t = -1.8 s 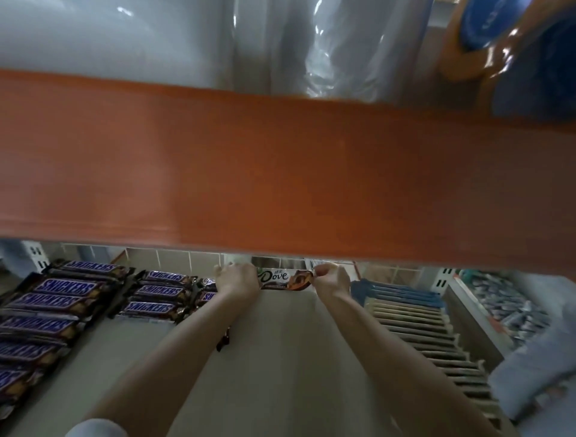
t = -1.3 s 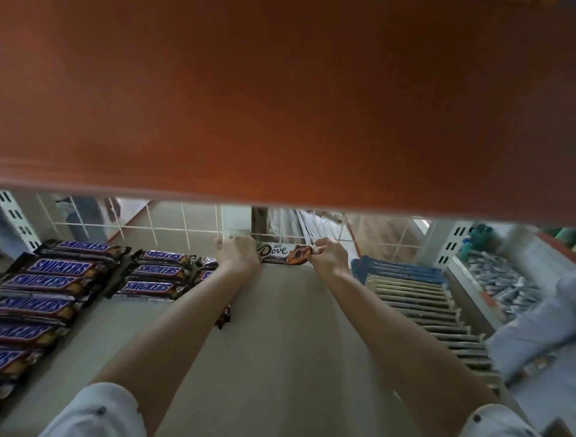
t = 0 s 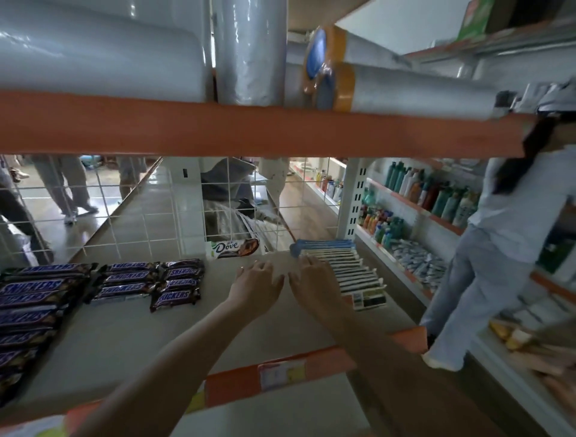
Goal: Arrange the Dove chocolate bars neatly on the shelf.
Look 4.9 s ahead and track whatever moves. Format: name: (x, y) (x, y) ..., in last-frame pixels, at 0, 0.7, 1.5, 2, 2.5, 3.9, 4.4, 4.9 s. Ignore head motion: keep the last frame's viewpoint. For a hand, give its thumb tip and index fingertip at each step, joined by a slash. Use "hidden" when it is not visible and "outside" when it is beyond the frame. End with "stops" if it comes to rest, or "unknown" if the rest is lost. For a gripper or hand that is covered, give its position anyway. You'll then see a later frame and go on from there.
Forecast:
white Dove chocolate bar: (362, 300) (362, 300) (359, 303) (337, 286) (313, 284) (282, 275) (275, 282) (257, 273)
left hand: (283, 272)/(271, 262) (325, 286)/(313, 279) (325, 295)/(314, 275) (306, 282)/(309, 283) (277, 282)/(281, 285) (254, 279)/(261, 285) (249, 283)/(256, 290) (230, 280)/(234, 286)
right hand: (291, 269)/(299, 255) (355, 304)/(353, 282) (357, 300)/(357, 297) (334, 277)/(331, 274) (335, 275)/(332, 280) (333, 269)/(330, 244) (302, 264)/(298, 267) (285, 261)/(284, 260)

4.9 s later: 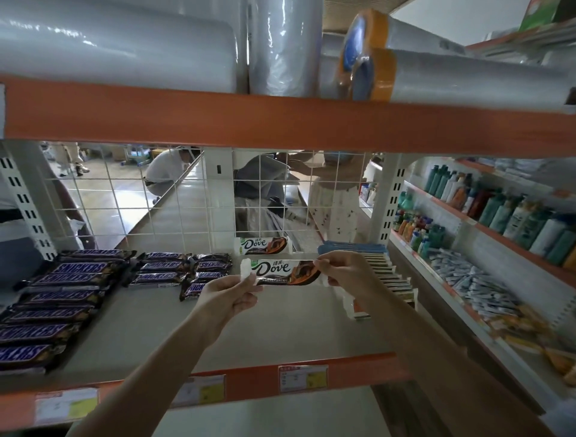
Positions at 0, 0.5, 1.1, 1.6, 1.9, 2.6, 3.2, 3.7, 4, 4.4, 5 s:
white Dove chocolate bar: (283, 271) (264, 268) (270, 250) (265, 250) stops
left hand: (255, 276)/(259, 283) (239, 273)/(238, 280) (248, 248)/(247, 252) (236, 246)/(239, 250) (232, 247)/(238, 250) (245, 237)/(240, 242) (309, 264)/(298, 260) (338, 292)/(326, 276) (352, 309)/(336, 293) (362, 314)/(345, 303) (348, 303)/(331, 289)
right hand: (312, 261)/(310, 260) (290, 259)/(294, 262) (294, 243)/(295, 246) (288, 243)/(287, 248) (289, 239)/(290, 248) (292, 237)/(298, 230) (320, 258)/(322, 243) (371, 292)/(376, 274) (397, 312)/(400, 297) (399, 319)/(402, 300) (393, 311)/(386, 288)

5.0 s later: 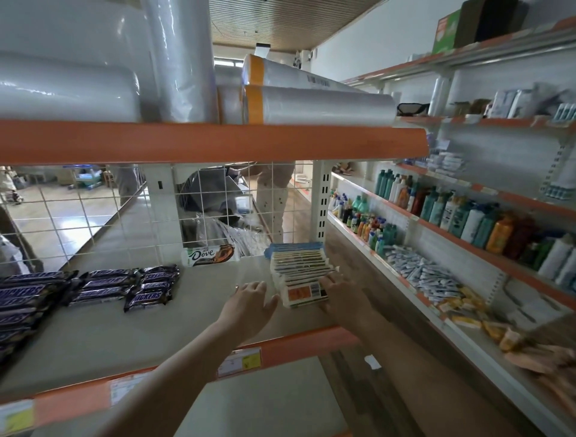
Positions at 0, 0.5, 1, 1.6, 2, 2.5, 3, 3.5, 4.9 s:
white Dove chocolate bar: (308, 292) (307, 292) (289, 282) (239, 285) (223, 288) (209, 284) (202, 288) (189, 283) (211, 259)
left hand: (278, 292)/(266, 283) (269, 292)/(257, 284) (262, 293)/(252, 280) (213, 285)/(215, 285) (195, 287)/(200, 288) (181, 280)/(197, 297) (178, 291)/(175, 299) (166, 289)/(167, 294) (187, 263)/(187, 267)
right hand: (322, 296)/(316, 277) (324, 290)/(318, 279) (301, 287)/(302, 286) (266, 267)/(267, 265) (255, 281)/(256, 283) (248, 277)/(250, 272) (262, 277)/(249, 259) (226, 268)/(227, 269) (233, 252)/(238, 257)

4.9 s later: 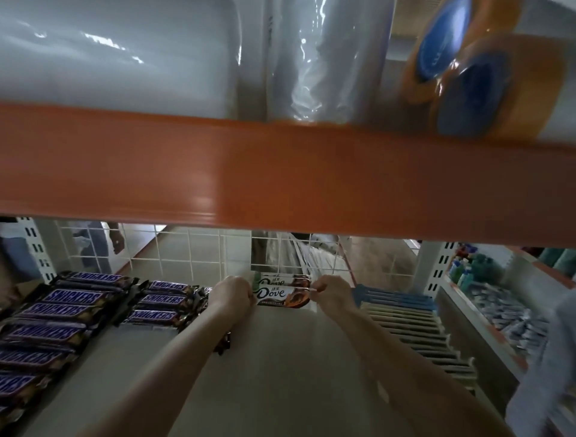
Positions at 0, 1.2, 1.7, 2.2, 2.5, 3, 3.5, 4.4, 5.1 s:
white Dove chocolate bar: (452, 431) (452, 431) (452, 431) (452, 431) (452, 431) (443, 420) (436, 401) (359, 411) (354, 394)
left hand: (252, 293)/(252, 298) (278, 295)/(277, 280) (339, 369)/(329, 335) (386, 394)/(372, 360) (375, 391)/(357, 359) (369, 377)/(349, 349) (358, 353)/(352, 349) (309, 369)/(312, 374) (281, 346)/(304, 372)
right hand: (309, 289)/(314, 296) (315, 293)/(317, 280) (352, 363)/(360, 337) (440, 403)/(444, 371) (446, 402)/(443, 361) (440, 394)/(439, 367) (423, 369)/(429, 387) (410, 362)/(400, 369) (391, 368)/(386, 355)

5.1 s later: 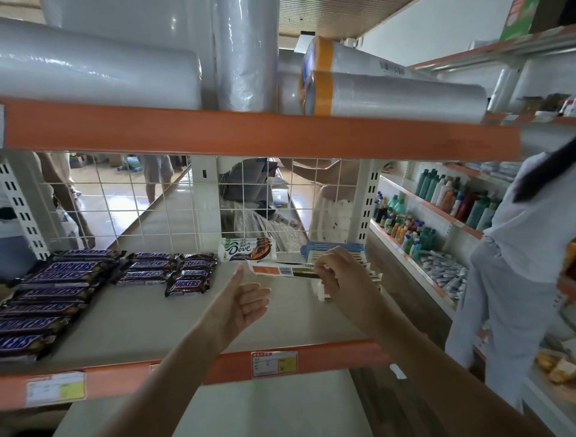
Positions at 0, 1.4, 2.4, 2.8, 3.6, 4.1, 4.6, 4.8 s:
white Dove chocolate bar: (286, 270) (281, 296) (249, 252) stops
left hand: (246, 266)/(263, 285) (253, 309)/(254, 317) (229, 254)/(228, 256) (227, 252)/(226, 256) (232, 245)/(227, 251) (299, 261)/(289, 256) (330, 296)/(321, 274) (328, 304)/(317, 287)
right hand: (315, 267)/(314, 263) (307, 277)/(307, 282) (269, 249)/(273, 249) (269, 249)/(271, 249) (279, 247)/(283, 240) (309, 259)/(315, 243) (359, 294)/(359, 277) (362, 301)/(362, 279)

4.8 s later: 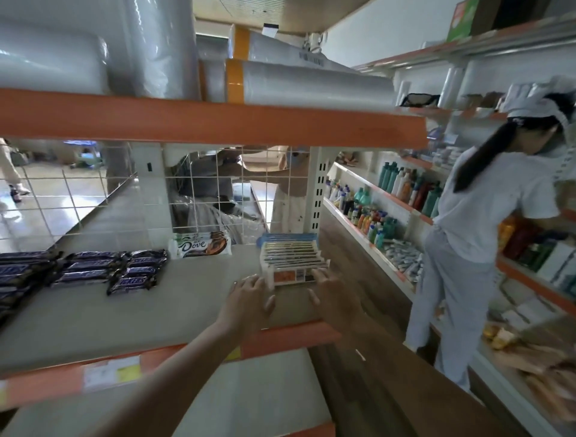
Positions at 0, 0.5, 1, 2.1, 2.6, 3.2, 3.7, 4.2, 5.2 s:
white Dove chocolate bar: (295, 276) (295, 276) (292, 273) (234, 263) (228, 266) (221, 254) (211, 264) (204, 265) (185, 262)
left hand: (274, 292)/(265, 277) (259, 285)/(251, 266) (255, 284)/(248, 264) (210, 266)/(212, 267) (202, 268)/(203, 269) (196, 268)/(198, 266) (193, 270)/(199, 275) (181, 269)/(181, 274) (164, 270)/(164, 279)
right hand: (308, 286)/(308, 266) (302, 278)/(300, 260) (295, 280)/(296, 271) (268, 247)/(265, 251) (261, 258)/(262, 268) (248, 248)/(251, 249) (250, 264)/(238, 258) (256, 251)/(252, 232) (221, 253)/(219, 249)

